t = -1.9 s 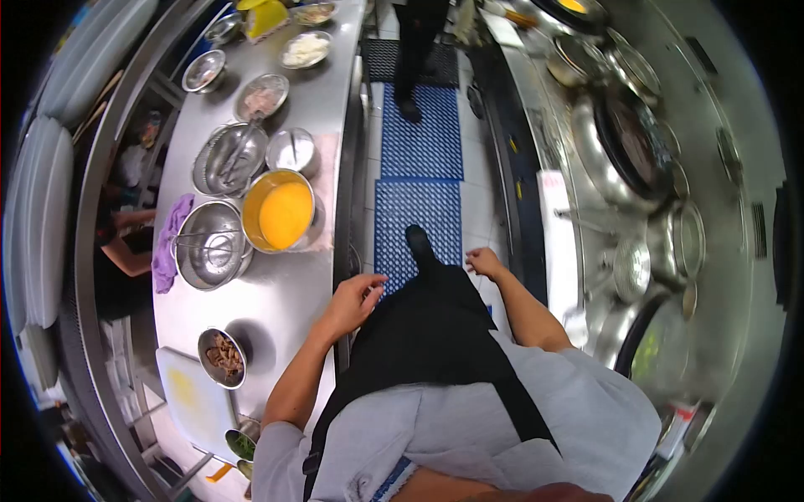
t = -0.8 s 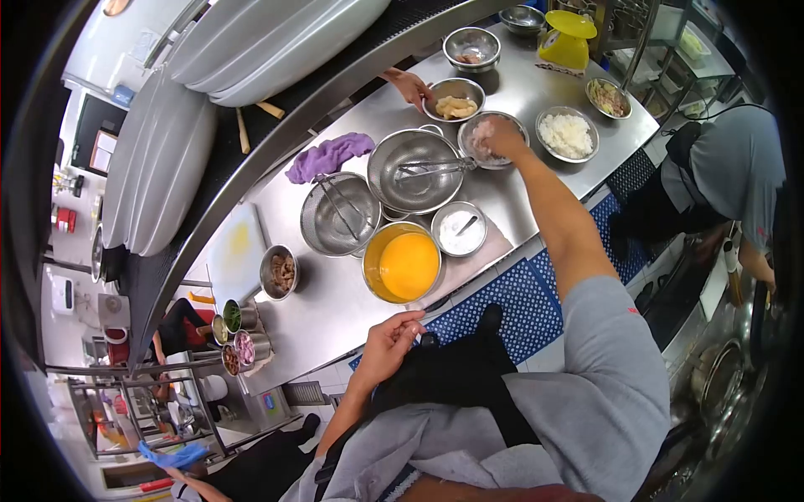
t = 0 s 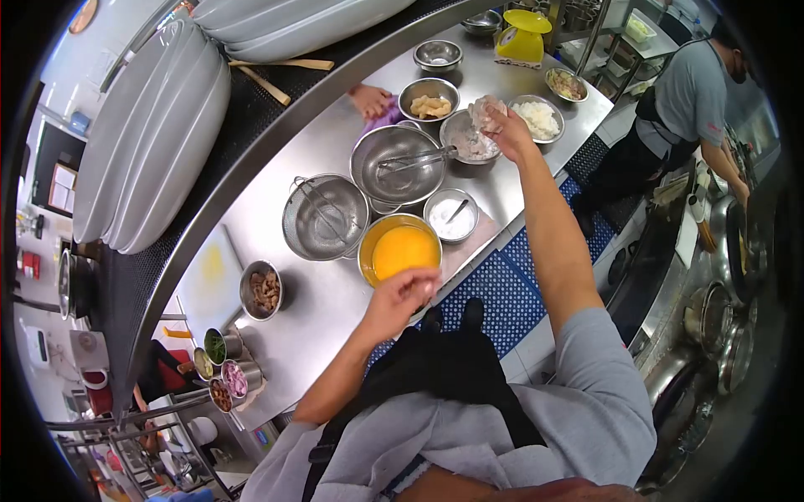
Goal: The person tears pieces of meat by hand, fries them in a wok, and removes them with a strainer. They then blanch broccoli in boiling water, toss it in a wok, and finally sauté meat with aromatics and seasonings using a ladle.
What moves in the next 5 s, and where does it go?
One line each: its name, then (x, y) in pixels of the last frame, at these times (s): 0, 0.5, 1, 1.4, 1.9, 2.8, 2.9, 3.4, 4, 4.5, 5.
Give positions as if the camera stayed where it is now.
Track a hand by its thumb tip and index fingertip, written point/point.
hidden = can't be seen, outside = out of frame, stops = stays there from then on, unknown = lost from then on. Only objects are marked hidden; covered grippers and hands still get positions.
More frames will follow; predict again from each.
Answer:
clump of pale raw meat: (485, 114) (480, 105) (474, 90) (646, 220) (664, 446) (660, 423) (660, 421) (653, 432) (661, 443) (669, 433) (653, 432)
small torn piece of meat: hidden hidden hidden hidden hidden hidden hidden hidden (664, 479) (675, 473) (687, 460)
left hand: (429, 285)/(437, 273) (462, 87)/(476, 90) (452, 79)/(465, 80) (602, 162)/(620, 167) (660, 408)/(656, 411) (655, 416)/(646, 426) (660, 417)/(651, 429) (651, 426)/(641, 436) (655, 425)/(646, 435) (661, 419)/(651, 429) (647, 422)/(636, 431)
right hand: (489, 107)/(486, 103) (485, 105)/(486, 82) (478, 136)/(478, 135) (625, 253)/(625, 237) (653, 435)/(653, 421) (645, 433)/(645, 430) (642, 431)/(642, 429) (639, 440)/(635, 440) (631, 454)/(629, 450) (633, 454)/(636, 449) (647, 437)/(647, 430)

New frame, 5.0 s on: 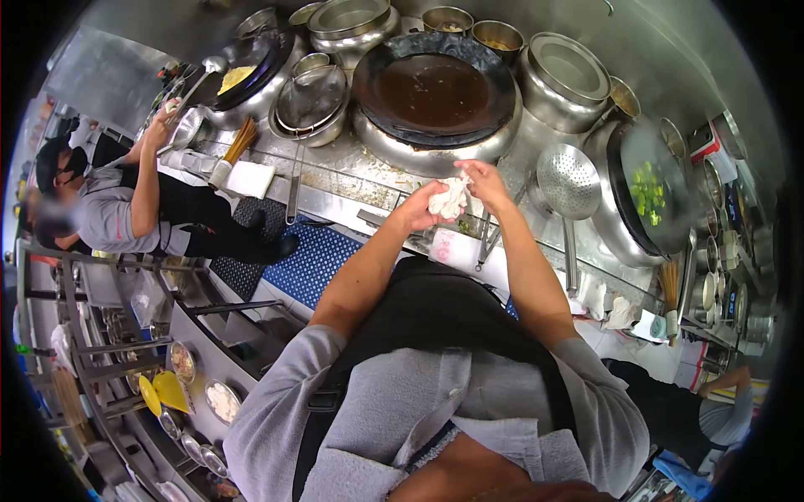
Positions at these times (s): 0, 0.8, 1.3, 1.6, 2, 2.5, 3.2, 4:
clump of pale raw meat: (448, 198) (435, 190) (451, 186) (457, 184) (450, 188) (448, 189) (448, 189) (437, 196)
small torn piece of meat: (466, 178) (430, 83) stops
left hand: (444, 186)/(461, 189) (427, 181)/(444, 177) (460, 181)/(457, 175) (460, 175)/(457, 172) (459, 181)/(456, 175) (457, 180)/(455, 176) (448, 179)/(461, 177) (443, 187)/(448, 185)
right hand: (465, 165)/(456, 169) (507, 102)/(513, 90) (471, 185)/(469, 175) (476, 174)/(475, 168) (467, 185)/(466, 177) (465, 179)/(463, 174) (463, 176)/(465, 169) (477, 143)/(475, 157)

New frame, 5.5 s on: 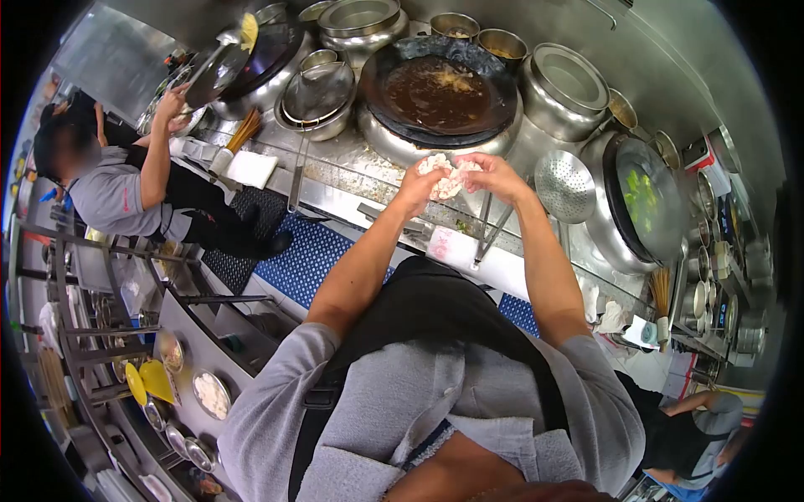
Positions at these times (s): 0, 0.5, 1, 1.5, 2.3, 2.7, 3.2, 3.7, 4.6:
clump of pale raw meat: (443, 176) (443, 182) (443, 181) (434, 182) (452, 176) (446, 173) (440, 177) (428, 180) (449, 178)
left hand: (449, 171)/(448, 160) (452, 183)/(448, 175) (451, 175)/(450, 171) (441, 177)/(441, 172) (452, 166)/(452, 160) (441, 157)/(443, 157) (436, 165)/(445, 163) (413, 162)/(436, 164) (439, 151)/(443, 166)
right hand: (464, 173)/(460, 168) (459, 184)/(458, 179) (469, 165)/(473, 168) (478, 137)/(470, 146) (464, 172)/(462, 167) (469, 166)/(468, 165) (468, 165)/(467, 164) (471, 158)/(470, 170) (454, 164)/(454, 156)

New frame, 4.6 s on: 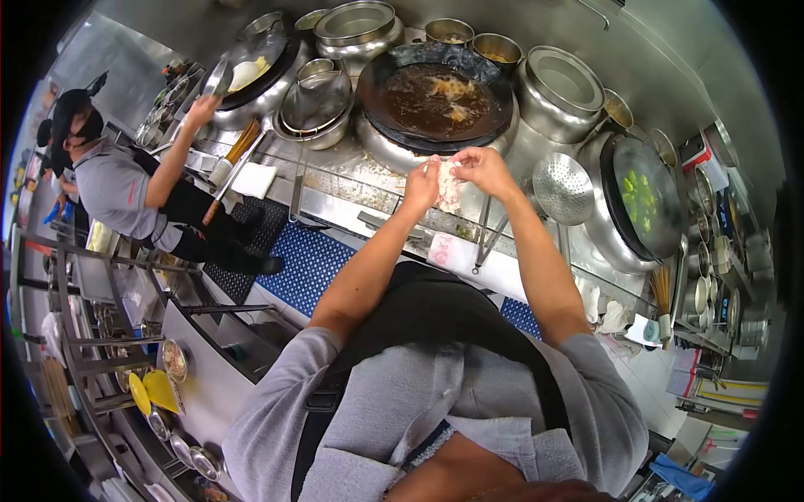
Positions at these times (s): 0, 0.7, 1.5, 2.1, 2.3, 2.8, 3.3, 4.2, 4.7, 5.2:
clump of pale raw meat: (447, 184) (442, 182) (427, 189) (422, 183) (426, 182) (439, 170) (437, 175) (413, 178) (424, 175) (438, 174)
left hand: (437, 158)/(442, 173) (445, 172)/(445, 170) (433, 186)/(431, 174) (435, 191)/(429, 173) (435, 186)/(432, 172) (445, 160)/(446, 158) (447, 170)/(442, 162) (424, 173)/(420, 165) (423, 167)/(428, 159) (438, 160)/(438, 158)
right hand: (453, 170)/(452, 162) (452, 175)/(451, 171) (479, 168)/(475, 166) (466, 109)/(467, 129) (469, 116)/(477, 112) (452, 167)/(452, 161) (452, 176)/(450, 166) (451, 125)/(444, 130) (481, 126)/(481, 113) (455, 167)/(453, 161)

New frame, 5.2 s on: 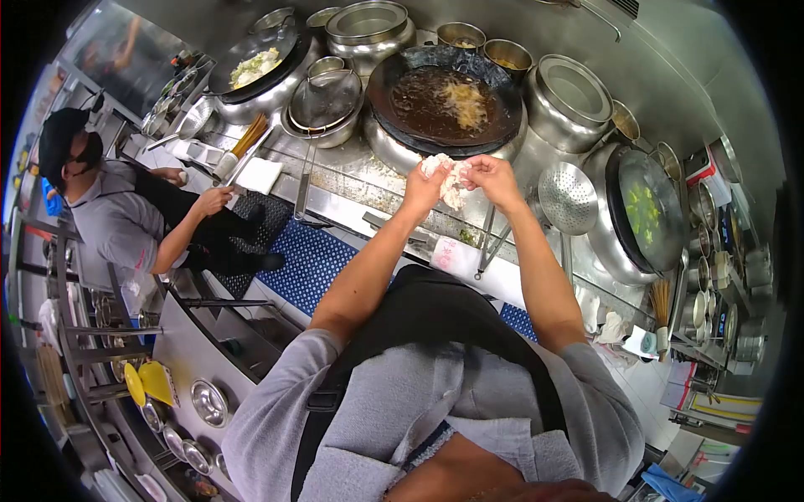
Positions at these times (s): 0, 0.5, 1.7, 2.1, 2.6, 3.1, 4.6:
clump of pale raw meat: (446, 178) (440, 176) (429, 184) (444, 180) (444, 185) (443, 185) (422, 182)
left hand: (447, 165)/(446, 163) (436, 158)/(436, 154) (414, 167)/(429, 164) (442, 157)/(446, 164) (434, 154)/(441, 170) (447, 162)/(451, 171) (424, 169)/(426, 163)
right hand: (463, 173)/(461, 167) (463, 174)/(466, 169) (483, 116)/(484, 109) (451, 170)/(450, 160) (458, 169)/(456, 162) (463, 167)/(461, 162) (475, 101)/(470, 118)

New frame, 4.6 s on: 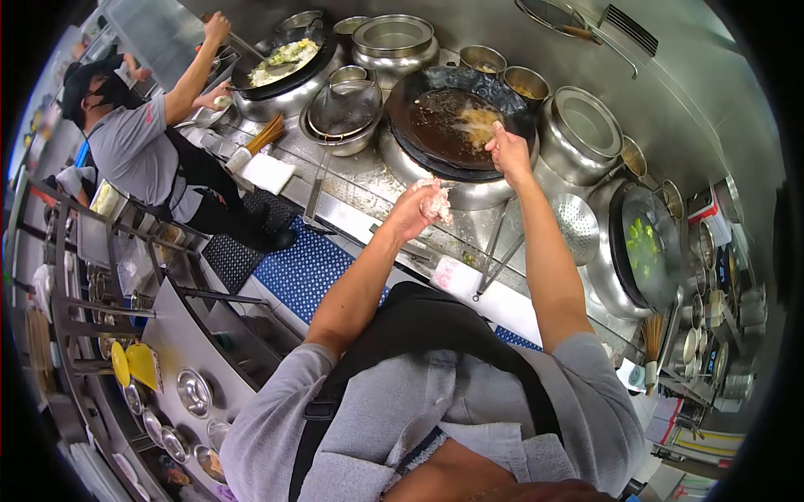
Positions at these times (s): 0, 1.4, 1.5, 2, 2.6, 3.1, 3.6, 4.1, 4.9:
clump of pale raw meat: (433, 201) (439, 195) (444, 201) (447, 191) (451, 191) (454, 197) (448, 193) (454, 196) (459, 193)
left hand: (437, 189)/(439, 183) (445, 199)/(446, 185) (439, 194)/(448, 185) (450, 184)/(446, 177) (460, 196)/(458, 185) (456, 181)/(460, 191) (457, 197)/(458, 191) (458, 196)/(462, 194) (463, 195)/(465, 190)
right hand: (492, 128)/(486, 144) (495, 148)/(485, 173) (481, 138)/(480, 159) (458, 192)/(454, 185) (466, 190)/(462, 186) (467, 187)/(464, 183) (476, 178)/(474, 174) (461, 196)/(463, 192) (479, 184)/(476, 185)

